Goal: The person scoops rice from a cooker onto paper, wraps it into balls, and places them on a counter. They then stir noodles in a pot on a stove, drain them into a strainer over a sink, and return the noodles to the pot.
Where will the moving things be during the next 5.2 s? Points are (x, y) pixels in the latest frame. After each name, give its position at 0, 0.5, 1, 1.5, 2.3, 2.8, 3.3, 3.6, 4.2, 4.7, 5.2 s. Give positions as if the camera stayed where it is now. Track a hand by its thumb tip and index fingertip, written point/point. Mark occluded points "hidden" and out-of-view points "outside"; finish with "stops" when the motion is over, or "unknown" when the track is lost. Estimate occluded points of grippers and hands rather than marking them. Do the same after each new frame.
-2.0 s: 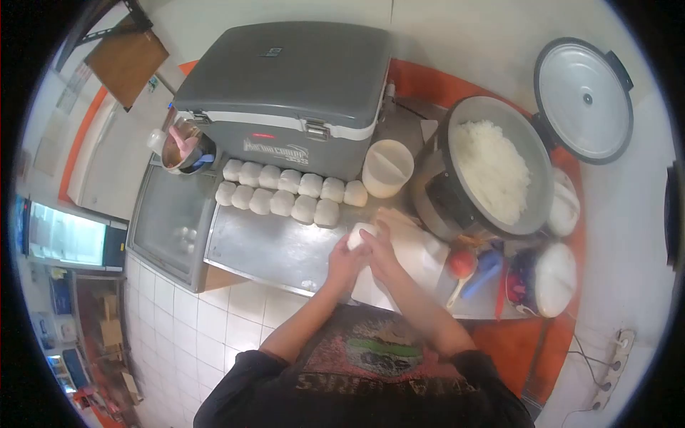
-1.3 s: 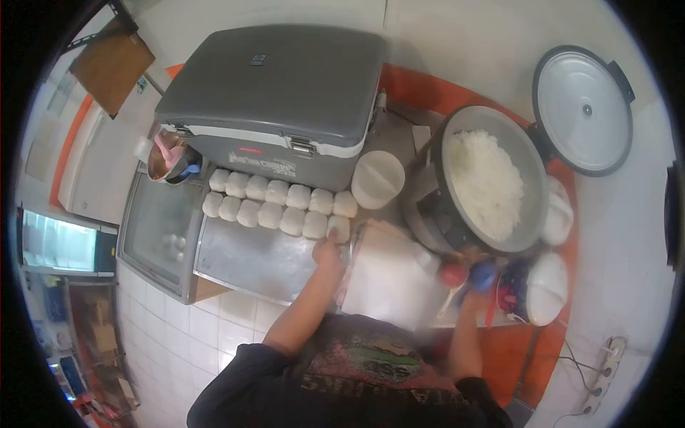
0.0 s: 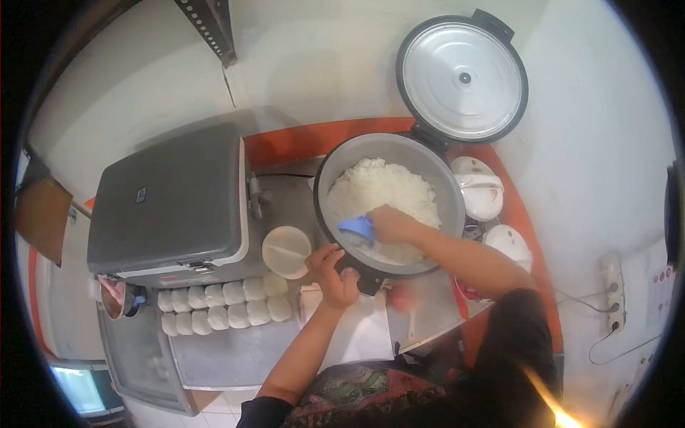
blue plastic rice scoop: (358, 228) (356, 225) (354, 216) (383, 291) (345, 330) (433, 297) (434, 284) stops
white paper rice wrap: (356, 326) (356, 326) (356, 326) (356, 326) (356, 326) (356, 326) (344, 338) (335, 333) (343, 339) (352, 329) (344, 330)
left hand: (348, 270)/(342, 251) (346, 271)/(341, 253) (349, 270)/(336, 257) (327, 326)/(321, 303) (319, 325)/(321, 302) (338, 306)/(335, 294) (336, 346)/(341, 340) (308, 330)/(313, 322) (329, 351)/(331, 354) (340, 337)/(337, 335) (330, 327)/(329, 326)
right hand: (378, 228)/(374, 221) (377, 228)/(376, 224) (369, 232)/(367, 233) (396, 315)/(394, 313) (368, 348)/(362, 326) (432, 316)/(441, 300) (354, 340)/(339, 326) (371, 350)/(351, 334) (359, 357)/(354, 341) (365, 329)/(366, 329) (362, 325)/(360, 323)

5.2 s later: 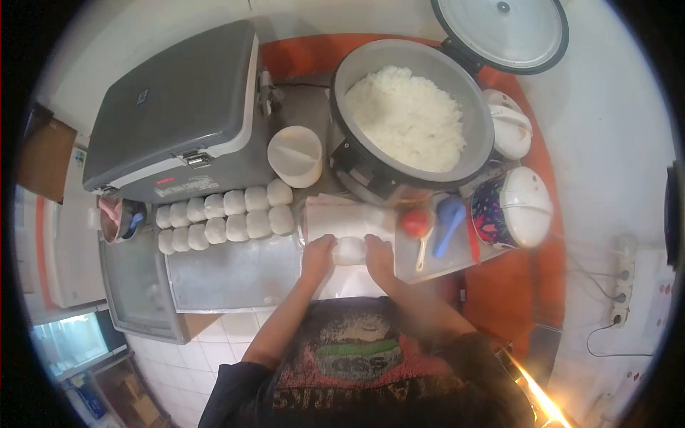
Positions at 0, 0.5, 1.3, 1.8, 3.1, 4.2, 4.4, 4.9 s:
blue plastic rice scoop: (451, 215) (451, 215) (451, 215) (451, 215) (537, 165) (391, 116) (387, 127) (374, 125)
white paper rice wrap: (349, 251) (348, 254) (342, 250) (311, 232) (167, 263) stops
left hand: (334, 244)/(333, 243) (328, 266)/(332, 255) (330, 262)/(331, 256) (314, 250)/(314, 238) (185, 256)/(177, 259) (374, 191)/(360, 146) (372, 191)/(360, 145) (374, 190)/(353, 143)
right hand: (369, 245)/(367, 243) (376, 264)/(368, 252) (334, 252)/(359, 242) (309, 245)/(327, 221) (518, 182)/(536, 178) (418, 117)/(412, 108) (410, 132)/(407, 125) (393, 140)/(390, 138)

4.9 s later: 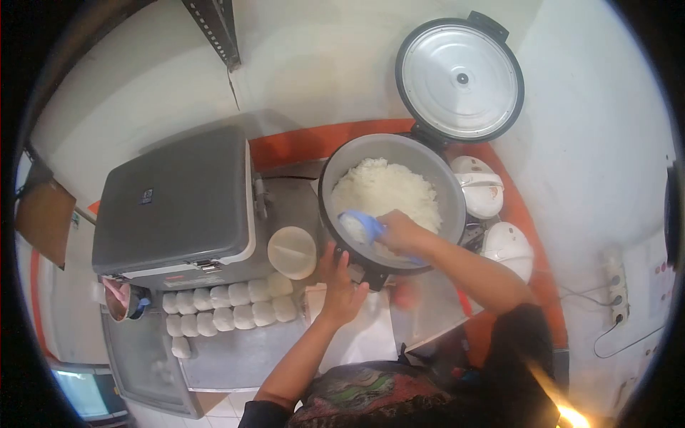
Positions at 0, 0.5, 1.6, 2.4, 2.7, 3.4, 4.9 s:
blue plastic rice scoop: (360, 227) (393, 226) (367, 312) (438, 281) stops
white paper rice wrap: (362, 332) (362, 332) (362, 332) (351, 333) (343, 336) (344, 334) (349, 331)
left hand: (366, 284)/(345, 251) (331, 316)/(319, 291) (329, 320)/(333, 301) (342, 341)/(343, 338) (327, 335)/(326, 333) (316, 334)/(317, 324) (329, 326)/(329, 324)
right hand: (377, 238)/(374, 236) (405, 263)/(403, 263) (387, 338)/(386, 315) (361, 329)/(351, 316) (373, 345)/(354, 331) (374, 347)/(358, 336) (368, 324)/(366, 318)

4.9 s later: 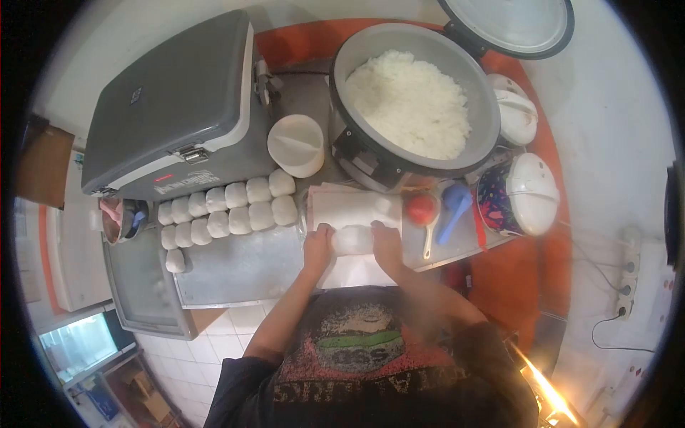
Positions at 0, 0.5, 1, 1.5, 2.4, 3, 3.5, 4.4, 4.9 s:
white paper rice wrap: (352, 241) (354, 240) (357, 235) (351, 235) (276, 279) (184, 262) (177, 286) hidden hidden
left hand: (331, 233)/(331, 231) (333, 250)/(336, 244) (337, 226)/(338, 228) (337, 248)/(339, 240) (277, 274)/(274, 261) (185, 262)/(188, 266) (275, 348)/(266, 342) (232, 390)/(233, 387) (223, 399)/(227, 398)
right hand: (375, 235)/(373, 228) (379, 246)/(373, 236) (376, 221)/(375, 221) (343, 238)/(365, 224) (290, 261)/(297, 238) (396, 248)/(391, 239) (296, 284)/(294, 271) (152, 332)/(157, 331) (108, 318)/(111, 316)

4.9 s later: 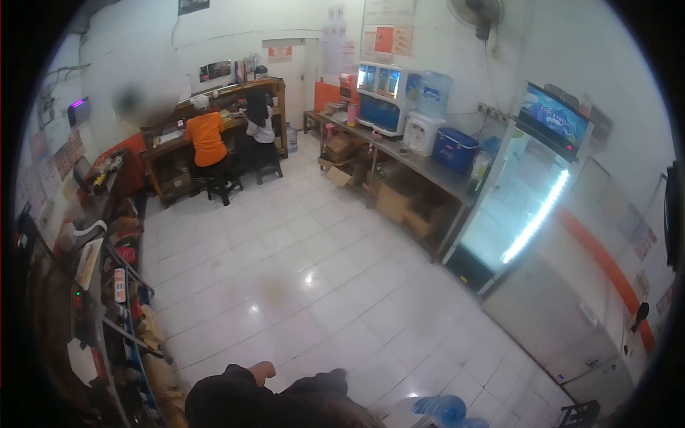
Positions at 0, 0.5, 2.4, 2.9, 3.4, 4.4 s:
left hand: (270, 377)/(270, 374) (410, 301)/(410, 300) (588, 413)/(586, 412) unknown
right hand: (458, 422)/(455, 421) outside unknown

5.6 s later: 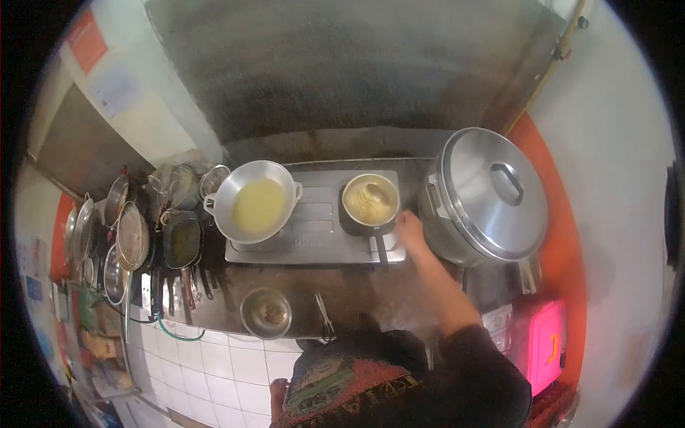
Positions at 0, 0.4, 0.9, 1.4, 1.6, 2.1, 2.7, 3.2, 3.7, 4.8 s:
metal spoon: (380, 197) (377, 203) (380, 197) (371, 217) (374, 199) (371, 216) (378, 208) (363, 205) (379, 200) (402, 213)
left hand: (285, 377)/(286, 377) (288, 388)/(290, 389) (282, 377)/(284, 377) (290, 384)/(291, 384) (288, 382)/(290, 382) (291, 382)/(293, 381) (286, 379)/(287, 378) (288, 378)/(290, 377) (301, 351)/(303, 353) (367, 267)/(375, 274)
right hand: (397, 221)/(396, 221) (391, 220)/(394, 219) (392, 203)/(393, 204) (389, 218)/(391, 221) (391, 209)/(392, 211) (391, 214)/(393, 216) (391, 218)/(391, 221) (386, 214)/(386, 216) (384, 209)/(388, 212) (417, 247)/(416, 245)

